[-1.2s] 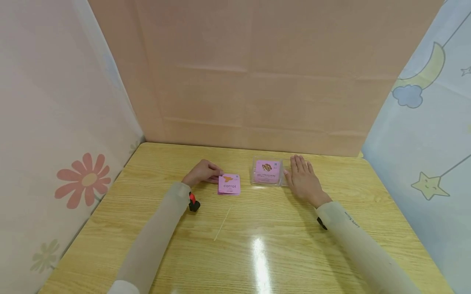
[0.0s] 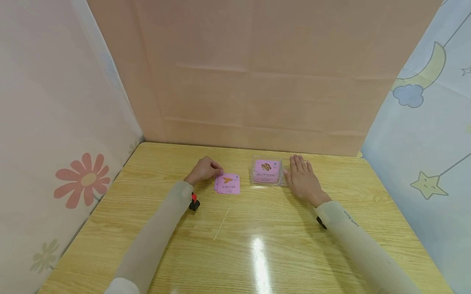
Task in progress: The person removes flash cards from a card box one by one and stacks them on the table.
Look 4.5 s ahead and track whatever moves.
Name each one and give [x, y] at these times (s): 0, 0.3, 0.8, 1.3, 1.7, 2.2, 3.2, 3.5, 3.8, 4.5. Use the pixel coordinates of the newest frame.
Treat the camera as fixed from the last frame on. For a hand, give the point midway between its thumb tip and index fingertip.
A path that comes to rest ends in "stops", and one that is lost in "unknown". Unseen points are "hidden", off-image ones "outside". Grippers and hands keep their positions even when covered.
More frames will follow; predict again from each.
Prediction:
pink carrot flash card: [229, 184] [240, 184] stops
left hand: [225, 173] [226, 171] [233, 167] [241, 165] [246, 165] [255, 160] [264, 164] [266, 164] [269, 164] [271, 167]

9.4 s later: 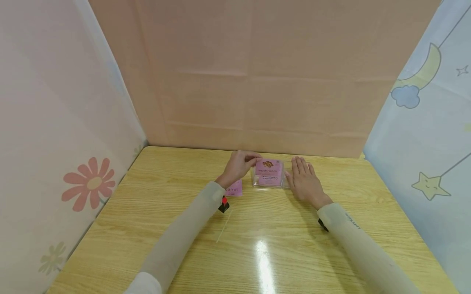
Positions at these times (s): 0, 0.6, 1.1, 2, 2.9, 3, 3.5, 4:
pink mushroom flash card: [267, 169] [263, 166] [255, 165] [245, 174] [233, 181] [233, 182] stops
left hand: [265, 160] [259, 158] [251, 158] [240, 165] [229, 172] [228, 173] stops

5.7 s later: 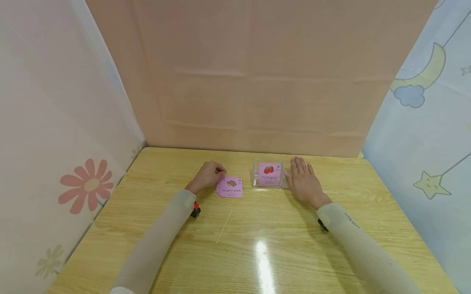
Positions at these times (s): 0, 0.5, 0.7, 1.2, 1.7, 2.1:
left hand: [228, 175] [233, 168] [235, 168] [241, 168] [250, 167] [258, 164]

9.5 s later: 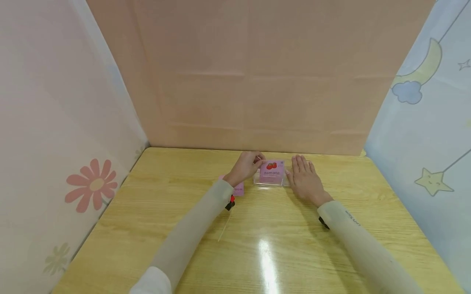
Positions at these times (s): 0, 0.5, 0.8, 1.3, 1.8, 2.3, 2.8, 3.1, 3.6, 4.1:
pink tomato flash card: [272, 171] [271, 169] [270, 168] [268, 161] [262, 161] [254, 160] [247, 164] [243, 167] [240, 175] [236, 181]
left hand: [270, 163] [271, 160] [271, 158] [265, 153] [256, 152] [248, 151] [240, 156] [236, 159] [233, 166] [229, 172]

